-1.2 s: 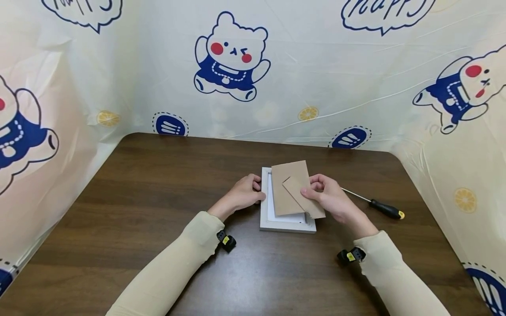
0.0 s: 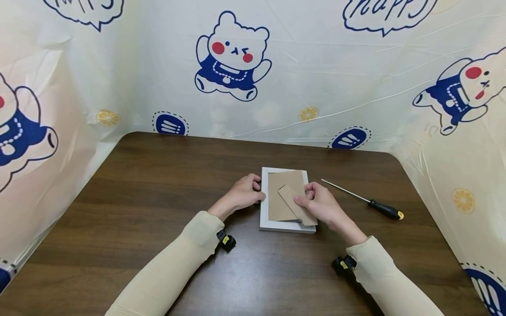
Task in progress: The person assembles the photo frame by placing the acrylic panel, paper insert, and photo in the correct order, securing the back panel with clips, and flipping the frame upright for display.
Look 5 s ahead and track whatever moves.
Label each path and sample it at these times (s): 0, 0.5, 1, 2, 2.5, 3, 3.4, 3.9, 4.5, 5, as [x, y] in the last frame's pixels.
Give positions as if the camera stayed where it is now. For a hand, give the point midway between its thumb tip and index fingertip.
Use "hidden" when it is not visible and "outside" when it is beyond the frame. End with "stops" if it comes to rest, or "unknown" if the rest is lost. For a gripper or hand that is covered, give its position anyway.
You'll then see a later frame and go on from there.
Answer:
right hand: [292, 195] [292, 194] [292, 195] [292, 196] [292, 196] [292, 196] [291, 197] [290, 198] [336, 186] [366, 203]

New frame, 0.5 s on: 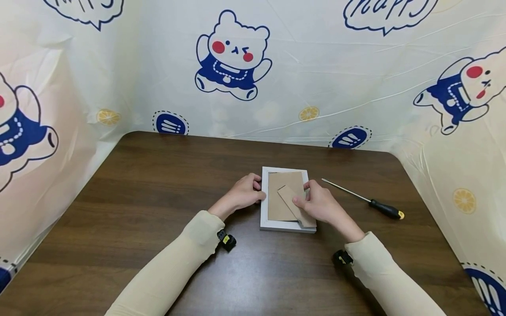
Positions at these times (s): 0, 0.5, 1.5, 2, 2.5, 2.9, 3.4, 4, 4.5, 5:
right hand: [292, 194] [292, 195] [292, 196] [292, 196] [292, 196] [291, 196] [290, 197] [336, 186] [366, 202] [363, 205]

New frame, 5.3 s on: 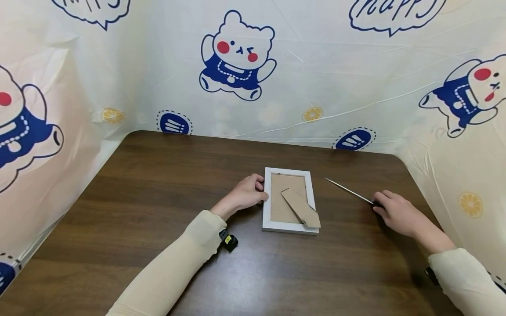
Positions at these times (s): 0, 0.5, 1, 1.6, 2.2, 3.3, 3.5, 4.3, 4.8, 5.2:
screwdriver with black and yellow handle: [366, 200] [366, 188] [343, 180] [320, 176] [316, 177] [315, 176] [316, 176] [316, 176] [312, 171] [307, 165]
right hand: [368, 206] [366, 194] [343, 185] [320, 179] [316, 179] [316, 178] [316, 178] [316, 178] [311, 172] [307, 167]

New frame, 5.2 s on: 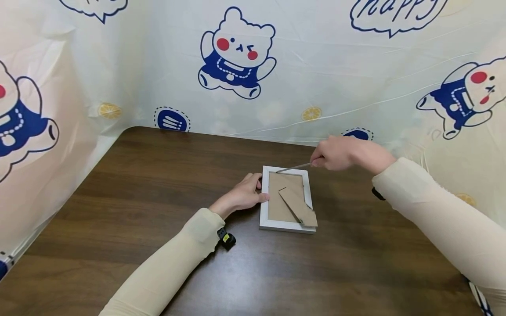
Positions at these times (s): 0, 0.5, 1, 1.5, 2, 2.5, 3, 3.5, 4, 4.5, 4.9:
screwdriver with black and yellow handle: [305, 164] [303, 167] [300, 169] [300, 177] [297, 183] [294, 188] [293, 190] [294, 192] [294, 193] [294, 192] [303, 183]
right hand: [305, 166] [303, 167] [300, 171] [299, 183] [299, 195] [300, 201] [298, 205] [294, 208] [294, 207] [293, 204] [303, 191]

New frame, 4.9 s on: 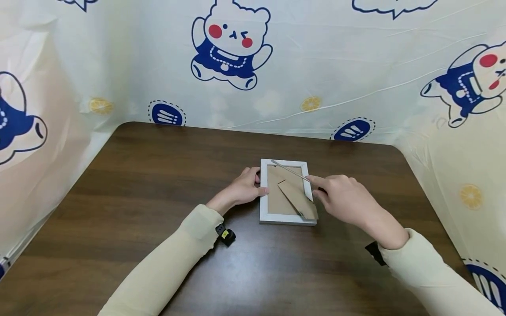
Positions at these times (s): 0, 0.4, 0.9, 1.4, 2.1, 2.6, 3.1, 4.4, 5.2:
screwdriver with black and yellow handle: [302, 177] [301, 187] [298, 189] [297, 189] [295, 189] [289, 181] [287, 178] [286, 170] [295, 171]
right hand: [302, 186] [304, 195] [301, 194] [301, 195] [302, 193] [306, 188] [299, 185] [290, 170] [298, 172]

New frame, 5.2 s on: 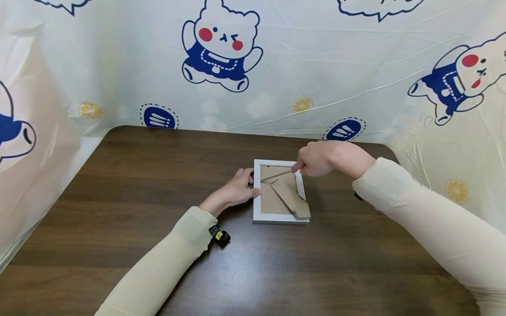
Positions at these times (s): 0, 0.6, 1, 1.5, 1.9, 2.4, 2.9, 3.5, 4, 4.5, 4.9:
screwdriver with black and yellow handle: [288, 171] [291, 174] [293, 177] [295, 180] [294, 183] [295, 185] [294, 185] [295, 186] [298, 181] [317, 184] [324, 198]
right hand: [290, 172] [295, 175] [295, 177] [296, 182] [296, 187] [297, 191] [297, 191] [298, 192] [300, 187] [318, 188] [334, 202]

